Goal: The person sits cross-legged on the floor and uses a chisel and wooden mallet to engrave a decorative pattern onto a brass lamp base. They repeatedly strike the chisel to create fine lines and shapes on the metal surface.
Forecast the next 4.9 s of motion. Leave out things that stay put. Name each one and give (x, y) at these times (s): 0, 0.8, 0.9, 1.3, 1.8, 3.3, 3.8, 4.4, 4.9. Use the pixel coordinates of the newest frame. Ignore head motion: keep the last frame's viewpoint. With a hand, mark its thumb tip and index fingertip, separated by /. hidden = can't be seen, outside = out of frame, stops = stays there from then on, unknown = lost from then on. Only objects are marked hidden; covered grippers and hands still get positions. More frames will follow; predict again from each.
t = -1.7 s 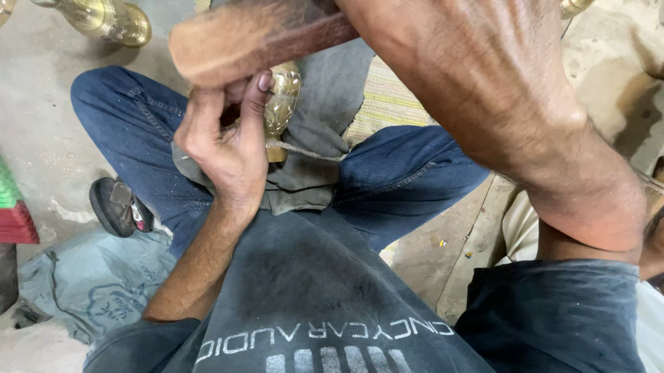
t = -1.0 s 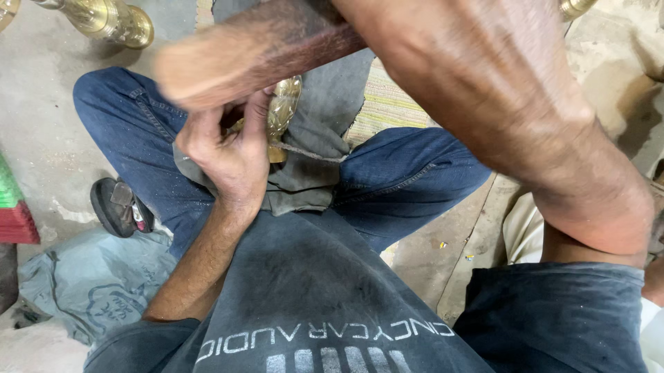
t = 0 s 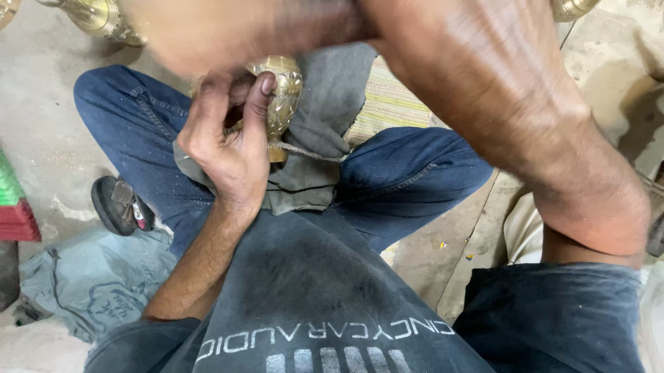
wooden mallet stick: (311, 16) (306, 15) (304, 17) (298, 24) hidden hidden (305, 26) (316, 38) (307, 41)
left hand: (266, 79)/(243, 70) (267, 85)/(248, 84) (267, 86)/(246, 86) (263, 85)/(247, 83) (269, 90)/(246, 87) (269, 89)/(251, 88) (266, 88)/(253, 85) (270, 89)/(249, 78) (266, 93)/(254, 93)
right hand: (369, 30)/outside (396, 14)/outside unknown

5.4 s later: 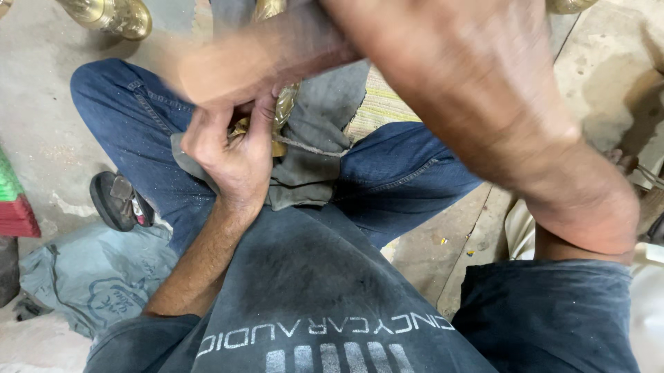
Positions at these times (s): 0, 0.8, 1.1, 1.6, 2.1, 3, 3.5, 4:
wooden mallet stick: (316, 39) (308, 26) (321, 39) (324, 38) (289, 19) outside outside hidden
dark metal chisel: hidden hidden hidden hidden (150, 34) (212, 11) (222, 24) (221, 23)
engraved brass lamp base: (284, 95) (284, 95) (284, 95) (284, 95) (261, 61) (267, 75) stops
left hand: (269, 88)/(250, 86) (268, 94)/(251, 91) (268, 92)/(252, 93) (272, 104)/(259, 96) (176, 41)/(160, 11) (237, 38)/outside (243, 45)/(222, 10) (245, 49)/(224, 16)
right hand: (383, 52)/(373, 6) (412, 21)/outside (392, 39)/outside (364, 24)/outside (267, 68)/(305, 5) outside outside unknown

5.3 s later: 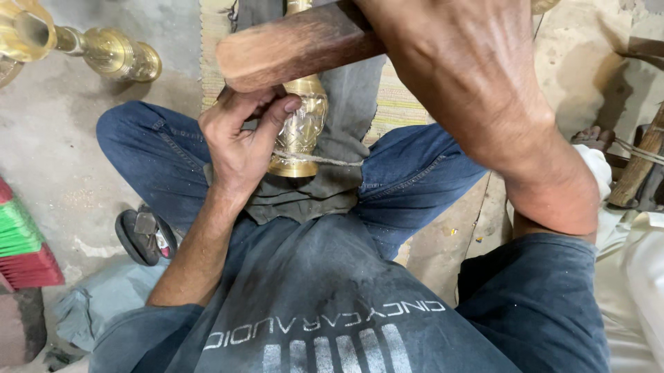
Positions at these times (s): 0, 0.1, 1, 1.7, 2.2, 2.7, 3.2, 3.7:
wooden mallet stick: (342, 33) (344, 24) (335, 34) (330, 27) (336, 37) (327, 29) (348, 7) outside
dark metal chisel: (279, 90) (276, 85) (276, 94) (271, 93) (273, 98) (269, 97) (239, 71) (306, 36)
left hand: (293, 103)/(278, 92) (293, 102)/(274, 92) (290, 104)/(269, 98) (290, 110)/(270, 104) (289, 108)/(267, 102) (289, 109)/(272, 100) (266, 75)/(258, 65) (317, 62)/(317, 34)
right hand: (382, 50)/(394, 27) (381, 47)/(390, 29) (384, 38)/(383, 21) (387, 34)/(372, 13) (378, 37)/(369, 11) (384, 31)/outside (370, 24)/outside (384, 12)/outside

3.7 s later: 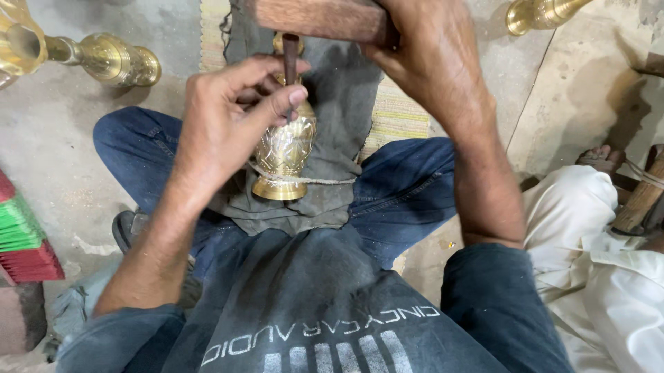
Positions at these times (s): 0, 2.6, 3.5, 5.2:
wooden mallet stick: (353, 21) hidden (258, 62) hidden
dark metal chisel: (290, 73) (251, 115) (245, 116) (284, 85)
left hand: (301, 98)/(303, 69) (275, 115)/(254, 118) (279, 121)/(256, 131) (297, 102)/(283, 69)

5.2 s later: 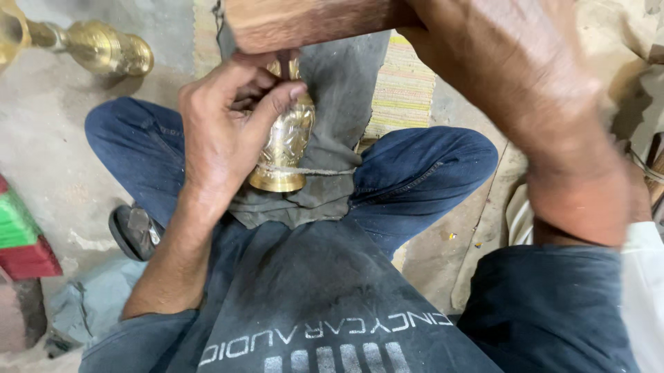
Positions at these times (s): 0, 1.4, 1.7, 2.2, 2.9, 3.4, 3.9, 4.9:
wooden mallet stick: hidden (326, 68) (392, 51) (376, 3) (427, 13) (423, 74) (448, 103) (438, 134)
dark metal chisel: (284, 68) (230, 8) (286, 53) (279, 54) (315, 50) (343, 75) (353, 94) (337, 116)
left hand: (298, 86)/(283, 51) outside (298, 77)/(292, 48) (297, 74)/(280, 59) (317, 81)/(312, 56) (332, 99)/(345, 69) (333, 117)/(356, 88) (318, 130)/(343, 106)

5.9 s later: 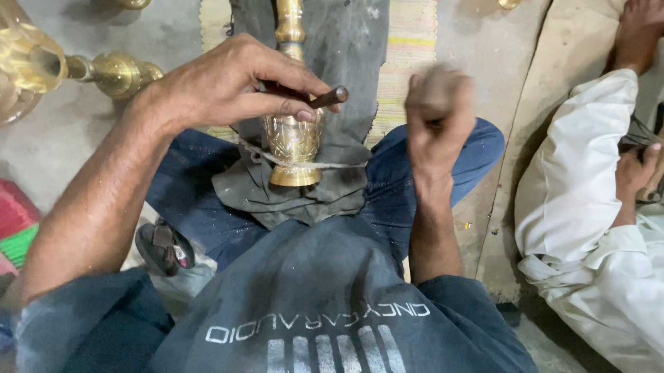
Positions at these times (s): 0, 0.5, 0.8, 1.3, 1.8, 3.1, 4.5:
wooden mallet stick: (436, 95) (409, 81) (433, 77) (437, 58) (362, 9) (313, 85) (394, 94)
dark metal chisel: (323, 100) (325, 67) (329, 80) (334, 81) (279, 61) (273, 141) (367, 105)
engraved brass lamp base: (293, 120) (293, 120) (293, 120) (293, 120) (293, 120) (295, 110) (311, 135)
left hand: (308, 117)/(331, 93) (319, 96)/(326, 68) (321, 104)/(338, 74) (323, 102)/(330, 71) (295, 79)/(285, 62) (308, 150)/(300, 138) (355, 126)/(365, 100)
right hand: (415, 88)/(432, 86) (403, 97)/(417, 74) (405, 87)/(427, 71) (408, 80)/(436, 69) (385, 20)/(401, 4) (299, 123)/(322, 71) (372, 119)/(390, 109)

